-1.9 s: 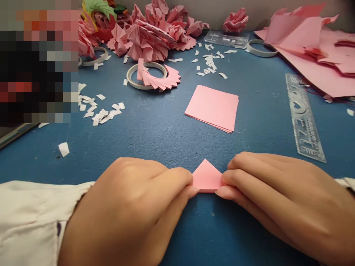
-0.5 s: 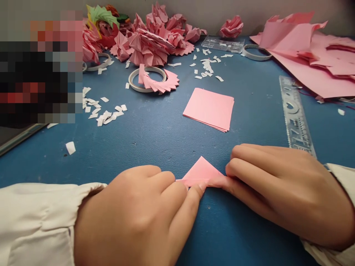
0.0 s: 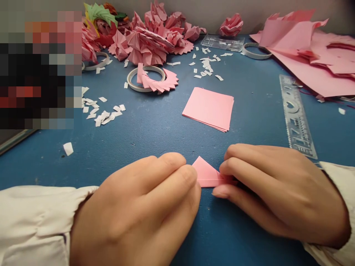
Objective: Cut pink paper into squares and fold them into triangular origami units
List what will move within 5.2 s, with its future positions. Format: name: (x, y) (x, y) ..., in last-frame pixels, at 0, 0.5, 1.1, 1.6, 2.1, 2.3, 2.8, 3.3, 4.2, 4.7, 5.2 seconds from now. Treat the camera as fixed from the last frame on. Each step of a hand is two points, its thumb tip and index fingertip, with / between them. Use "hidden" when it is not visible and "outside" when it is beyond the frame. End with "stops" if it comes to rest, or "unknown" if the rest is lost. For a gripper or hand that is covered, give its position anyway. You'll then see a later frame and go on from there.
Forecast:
pink triangular origami unit: (203, 174) (203, 175) (203, 174) (202, 174) (202, 174) (203, 174) (202, 174) (204, 176) (200, 188) (198, 188) (197, 182)
left hand: (180, 193)/(194, 203) (192, 203)/(184, 219) (199, 220)/(195, 210) (195, 228)/(197, 213) (196, 225)/(192, 219) (205, 238)/(200, 211) (197, 226)/(200, 210) (213, 226)/(201, 200) (177, 190)/(177, 210) (182, 199)/(170, 232) (173, 179)/(172, 201)
right hand: (219, 179)/(226, 187) (221, 172)/(230, 191) (218, 177)/(228, 191) (215, 216)/(208, 202) (230, 213)/(244, 238) (229, 205)/(255, 243) (214, 208)/(210, 196) (230, 187)/(234, 199) (216, 186)/(220, 190) (214, 195)/(217, 195) (216, 182)/(223, 192)

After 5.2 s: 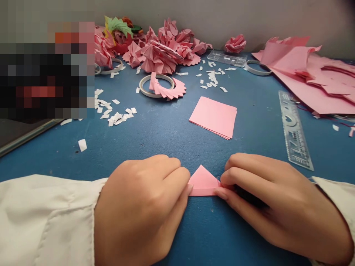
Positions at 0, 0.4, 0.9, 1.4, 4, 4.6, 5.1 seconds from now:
pink triangular origami unit: (203, 183) (204, 184) (201, 184) (202, 180) (230, 214) (247, 228) (244, 220)
left hand: (181, 178)/(179, 199) (181, 181)/(184, 197) (210, 209)/(193, 199) (188, 205)/(183, 218) (222, 207)/(223, 239) (234, 226)/(211, 229) (226, 226)/(208, 235)
right hand: (221, 184)/(227, 195) (224, 180)/(232, 191) (222, 191)/(216, 188) (224, 188)/(215, 187) unknown

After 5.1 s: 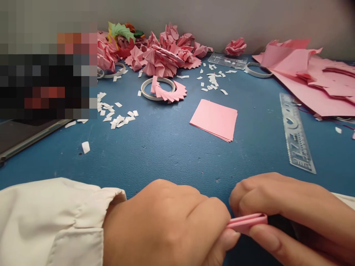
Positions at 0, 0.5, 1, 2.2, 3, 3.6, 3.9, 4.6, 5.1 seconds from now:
pink triangular origami unit: (244, 222) (238, 218) (235, 219) (235, 206) (172, 124) stops
pink paper square: (215, 119) (215, 119) (215, 119) (215, 119) (214, 119) (215, 124) (211, 133) (203, 162) (202, 164)
left hand: (225, 228)/(209, 237) (216, 220)/(217, 234) (221, 225)/(205, 249) (208, 196)/(225, 224) (159, 120)/(146, 129) (171, 137)/(165, 143) (183, 155)/(183, 140) (201, 186)/(186, 138) (195, 180)/(181, 151)

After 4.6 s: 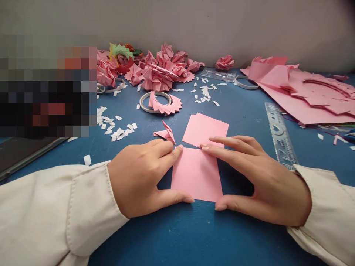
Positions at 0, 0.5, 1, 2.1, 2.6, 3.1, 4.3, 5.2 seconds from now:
pink paper square: (196, 174) (196, 175) (197, 178) (218, 192) (203, 196) (201, 197) stops
left hand: (196, 196)/(182, 149) (192, 189)/(178, 162) (193, 183)/(174, 167) (196, 183)/(188, 204) (189, 181)/(191, 186) (189, 187)/(190, 193) (188, 194)/(191, 198) (186, 191)/(188, 202)
right hand: (214, 199)/(204, 148) (211, 186)/(203, 152) (207, 196)/(203, 154) (235, 231)/(214, 183) (219, 199)/(203, 191) (222, 193)/(205, 193) (221, 195)/(203, 192) (219, 194)/(201, 189)

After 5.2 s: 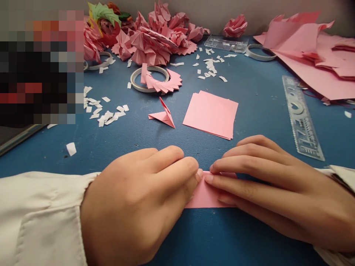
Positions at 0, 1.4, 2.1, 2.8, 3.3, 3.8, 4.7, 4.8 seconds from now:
pink paper square: (205, 193) (205, 188) (217, 203) (230, 218) (219, 198) (219, 206) (211, 190) (211, 190)
left hand: (186, 182)/(189, 194) (187, 178)/(176, 206) (189, 179)/(175, 194) (201, 228)/(207, 216) (207, 208)/(207, 207) (206, 211)/(187, 221) (218, 221)/(210, 199) (220, 230)/(211, 198)
right hand: (225, 183)/(204, 178) (219, 192)/(241, 195) (238, 183)/(238, 193) unknown

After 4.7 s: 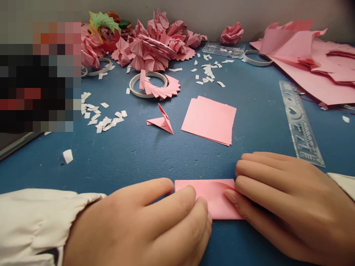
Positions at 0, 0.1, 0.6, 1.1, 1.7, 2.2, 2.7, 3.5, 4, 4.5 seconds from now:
left hand: (218, 233)/(210, 208) (221, 243)/(211, 207) (205, 227)/(213, 221) (198, 232)/(217, 215) (187, 247)/(206, 218) (188, 248)/(209, 216) (191, 249)/(207, 218) (205, 259)/(209, 215) (183, 238)/(198, 218) (187, 219)/(179, 235)
right hand: (228, 209)/(243, 208) (230, 228)/(241, 206) (225, 214)/(224, 207) (223, 209)/(229, 215) (229, 208)/(239, 223) (232, 247)/(229, 229) (225, 234)/(231, 227) (231, 242)/(229, 224) (234, 236)/(238, 230) (255, 229)/(267, 260)

